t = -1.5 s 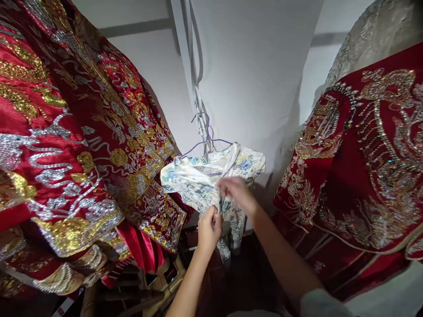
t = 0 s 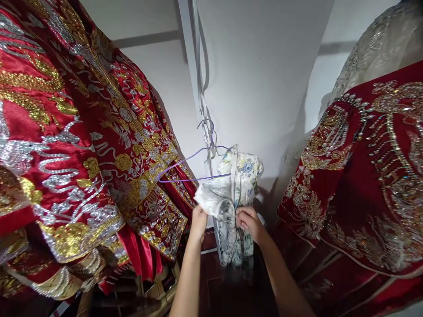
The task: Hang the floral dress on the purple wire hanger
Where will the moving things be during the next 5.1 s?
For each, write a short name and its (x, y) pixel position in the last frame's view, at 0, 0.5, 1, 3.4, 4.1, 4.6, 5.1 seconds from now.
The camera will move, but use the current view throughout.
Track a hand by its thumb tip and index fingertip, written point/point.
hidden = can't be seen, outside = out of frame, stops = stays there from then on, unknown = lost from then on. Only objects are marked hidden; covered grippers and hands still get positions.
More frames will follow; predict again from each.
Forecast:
white and blue floral dress: (233, 204) (230, 256) (219, 242) (217, 230) (210, 236) (199, 220) (200, 219)
left hand: (213, 204)/(209, 207) (222, 207)/(223, 209) (202, 243)/(198, 248) unknown
right hand: (235, 217)/(240, 227) (227, 208)/(219, 228) (230, 180)/(225, 178) (297, 277)/(237, 234) (240, 230)/(231, 235) (219, 223)/(223, 235) (219, 223)/(220, 237)

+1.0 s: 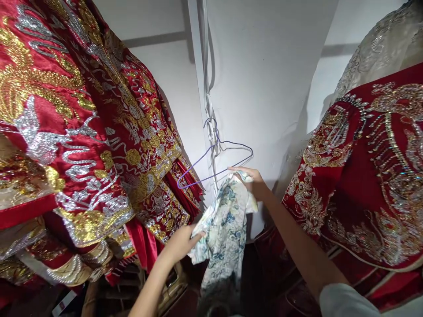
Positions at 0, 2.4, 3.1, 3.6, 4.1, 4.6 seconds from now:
white and blue floral dress: (223, 233) (224, 218) (215, 227) (204, 213) (204, 213) (215, 201)
right hand: (234, 176)/(229, 173) (299, 258)/(242, 224) (244, 222)/(235, 227) (223, 216)/(227, 227) (223, 216)/(223, 230) (221, 221)/(221, 234)

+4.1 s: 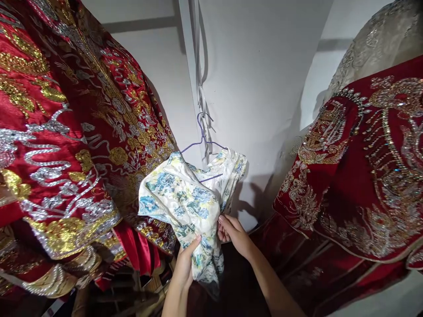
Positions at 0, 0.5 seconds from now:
white and blue floral dress: (198, 213) (210, 201)
left hand: (201, 235)/(197, 225) (212, 227)/(207, 218)

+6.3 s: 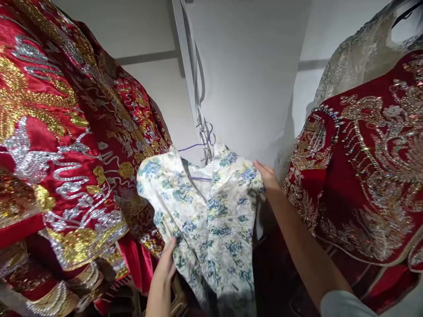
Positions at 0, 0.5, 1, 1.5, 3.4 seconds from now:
white and blue floral dress: (211, 225) (204, 214) (212, 217) (222, 204) (229, 251)
purple wire hanger: (204, 151) (208, 160) (206, 162) (208, 154) (217, 166)
right hand: (255, 161)/(252, 168) (229, 215)/(229, 223) (223, 221)/(223, 234) (218, 165)/(219, 173) unknown

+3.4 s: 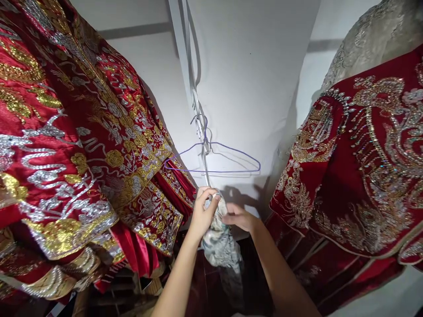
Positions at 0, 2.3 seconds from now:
white and blue floral dress: (221, 242) (216, 201)
purple wire hanger: (211, 157) (213, 130)
left hand: (221, 198)/(221, 198) (163, 155)/(163, 151)

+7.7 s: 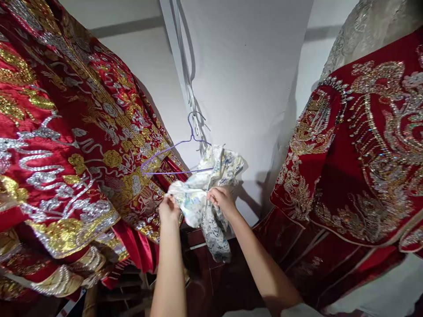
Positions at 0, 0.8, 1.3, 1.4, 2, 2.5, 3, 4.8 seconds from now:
white and blue floral dress: (208, 198) (220, 229) (206, 219) (202, 213) (199, 210) (202, 211) (202, 209) (184, 230)
purple wire hanger: (188, 154) (196, 157) (196, 157) (196, 157) (196, 157) (196, 157) (196, 157) (138, 168)
left hand: (169, 187)/(168, 197) (208, 220)/(207, 231) (165, 200)/(168, 195) (160, 193)/(163, 189) (153, 186)/(152, 195) (162, 175)/(162, 181) (172, 164)/(176, 161) (164, 161)/(168, 163)
right hand: (211, 193)/(210, 202) (219, 197)/(220, 190) (221, 171)/(217, 171) (224, 170)/(220, 170) (222, 172)/(223, 174) (224, 171)/(227, 176) (222, 175)/(223, 180) (215, 182)/(199, 181)

